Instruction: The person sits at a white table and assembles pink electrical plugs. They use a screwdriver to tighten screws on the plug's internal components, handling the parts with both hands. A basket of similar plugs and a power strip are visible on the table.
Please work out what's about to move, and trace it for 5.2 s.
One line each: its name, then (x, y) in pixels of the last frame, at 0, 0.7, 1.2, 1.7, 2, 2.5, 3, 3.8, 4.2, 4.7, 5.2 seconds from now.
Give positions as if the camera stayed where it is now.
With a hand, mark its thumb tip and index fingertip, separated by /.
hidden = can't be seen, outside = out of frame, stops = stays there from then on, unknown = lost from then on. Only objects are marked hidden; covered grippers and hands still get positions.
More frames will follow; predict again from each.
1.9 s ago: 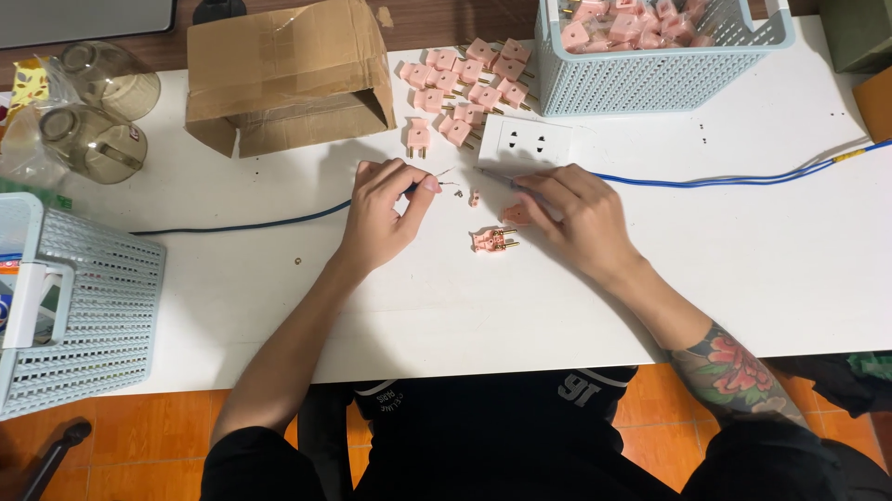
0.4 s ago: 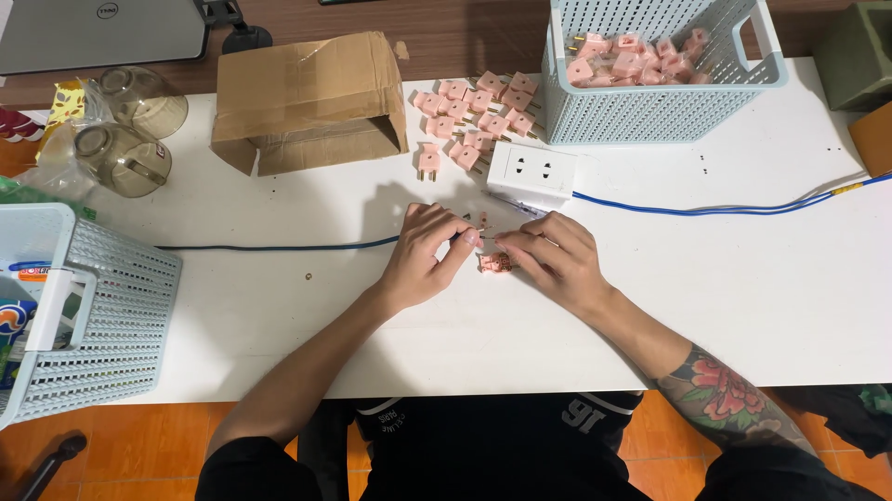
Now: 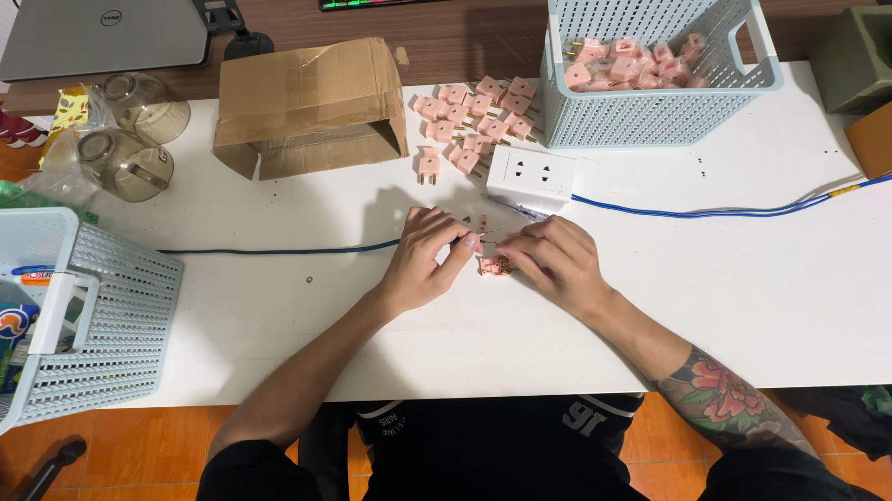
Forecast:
right hand: (503, 247)/(502, 244) (504, 247)/(505, 244) (498, 257)/(500, 240) (501, 253)/(501, 247) (498, 254)/(499, 243) (499, 253)/(500, 246) (499, 249)/(499, 239) (506, 238)/(505, 225) (504, 241)/(507, 234) (508, 243)/(509, 229) (508, 272)/(518, 241)

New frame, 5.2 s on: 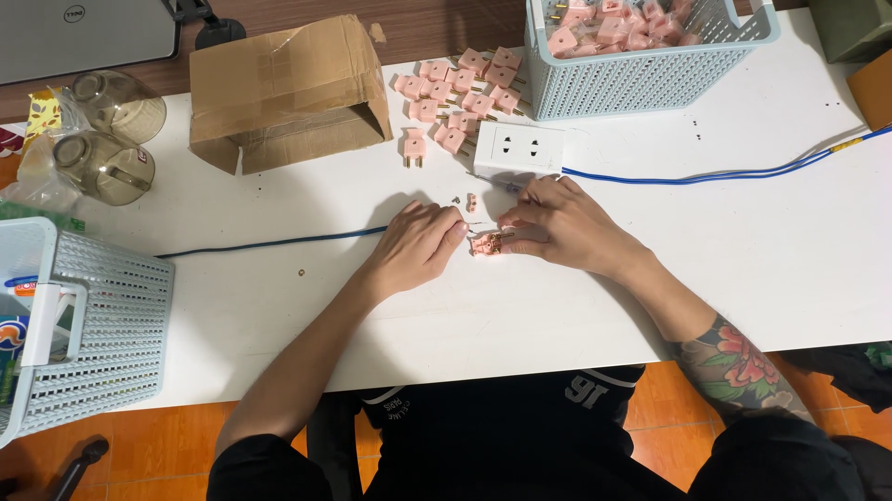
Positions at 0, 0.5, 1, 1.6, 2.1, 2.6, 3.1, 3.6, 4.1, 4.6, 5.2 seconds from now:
brass plug pin: hidden (504, 232) (500, 232) (498, 232) (490, 230) (482, 230) (484, 228) (484, 226) (496, 213) stops
left hand: (468, 231)/(452, 237) (478, 252)/(462, 242) (477, 252)/(460, 245) (475, 251)/(461, 244) (478, 238)/(458, 241) (474, 236)/(459, 241) (475, 234)/(457, 240) (477, 235)/(455, 242) (463, 217)/(446, 237) stops
right hand: (500, 251)/(509, 219) (509, 228)/(514, 213) (501, 238)/(504, 225) (500, 238)/(503, 229) (495, 236)/(499, 227) (488, 238)/(484, 231) (489, 234)/(487, 226) (489, 230)/(488, 223) (496, 218)/(497, 210) stops

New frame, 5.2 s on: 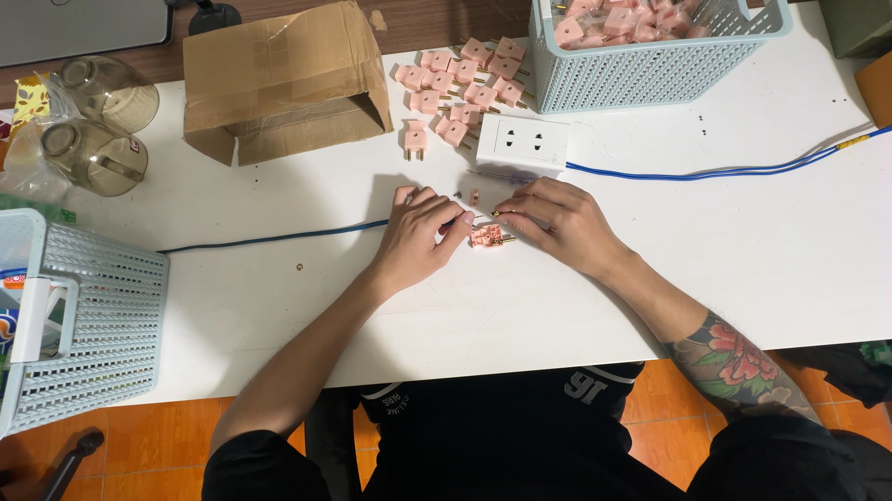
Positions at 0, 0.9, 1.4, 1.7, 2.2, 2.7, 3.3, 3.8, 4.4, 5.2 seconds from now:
left hand: (470, 219)/(459, 232) (473, 218)/(457, 234) (472, 217)/(456, 234) (472, 217)/(455, 234) (470, 215)/(457, 233) (469, 214)/(457, 233) (468, 214)/(458, 234) (471, 217)/(462, 237) (472, 221)/(465, 238) (485, 242)/(479, 223)

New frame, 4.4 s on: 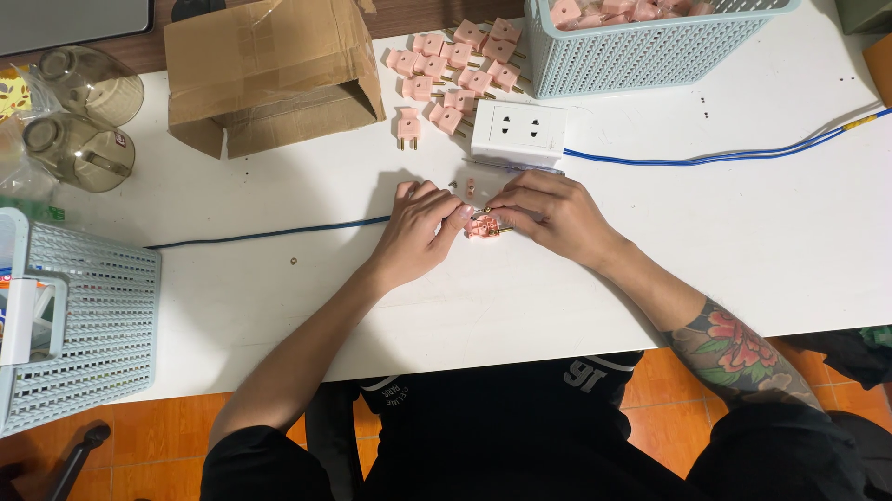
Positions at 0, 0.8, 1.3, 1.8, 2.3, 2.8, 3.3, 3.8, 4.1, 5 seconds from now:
left hand: (468, 211)/(460, 229) (481, 232)/(475, 213) (474, 228)/(475, 205) (480, 243)/(477, 210) (472, 238)/(478, 206) (472, 238)/(479, 215) (475, 239)/(483, 222) stops
right hand: (492, 215)/(492, 205) (492, 217)/(492, 208) (493, 218)/(493, 208) (494, 216)/(493, 207) (494, 218)/(494, 210) (495, 219)/(493, 215) (497, 220)/(493, 217) (499, 222)/(496, 220) (503, 226)/(499, 224) (524, 179)/(526, 167)

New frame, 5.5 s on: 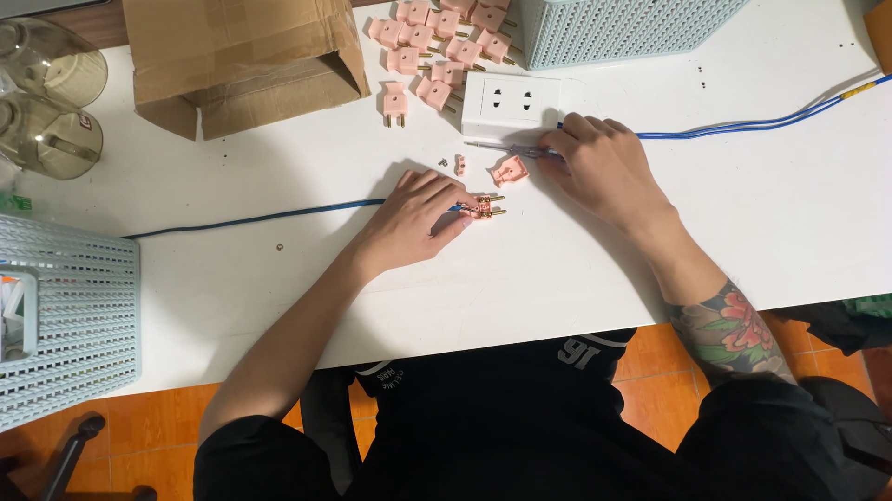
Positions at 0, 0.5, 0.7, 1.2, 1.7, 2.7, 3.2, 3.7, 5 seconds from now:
clear-handled screwdriver: (517, 149) (546, 133) (518, 150) (502, 170) (503, 178) (501, 179) (493, 181) (498, 178) (536, 148)
right hand: (543, 157)/(548, 144) (550, 134)/(553, 115) (532, 145)/(515, 104) (509, 171)/(490, 135) (509, 177)/(486, 143) (508, 181)/(490, 148) (497, 183)/(480, 155) (492, 184)/(487, 151) (524, 157)/(525, 130)

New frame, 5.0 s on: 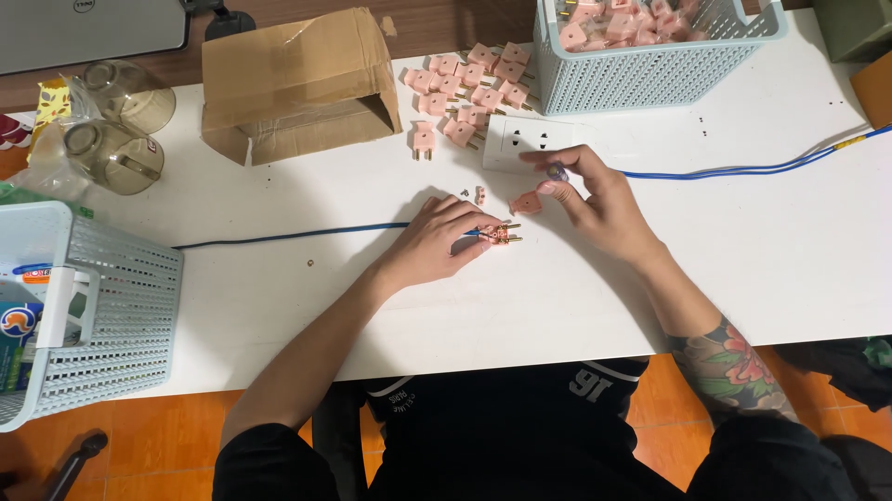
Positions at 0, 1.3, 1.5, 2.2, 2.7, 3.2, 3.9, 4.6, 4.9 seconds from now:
clear-handled screwdriver: (549, 178) (524, 196) (522, 197) (518, 205) (511, 212) (511, 213) (510, 210) (514, 202) (512, 202)
right hand: (538, 186)/(540, 163) (525, 199)/(515, 173) (524, 200)/(513, 176) (520, 207)/(508, 176) (507, 219)/(495, 186) (513, 208)/(494, 184) (513, 204)/(494, 184) (513, 199)/(501, 179) (502, 211)/(500, 183)

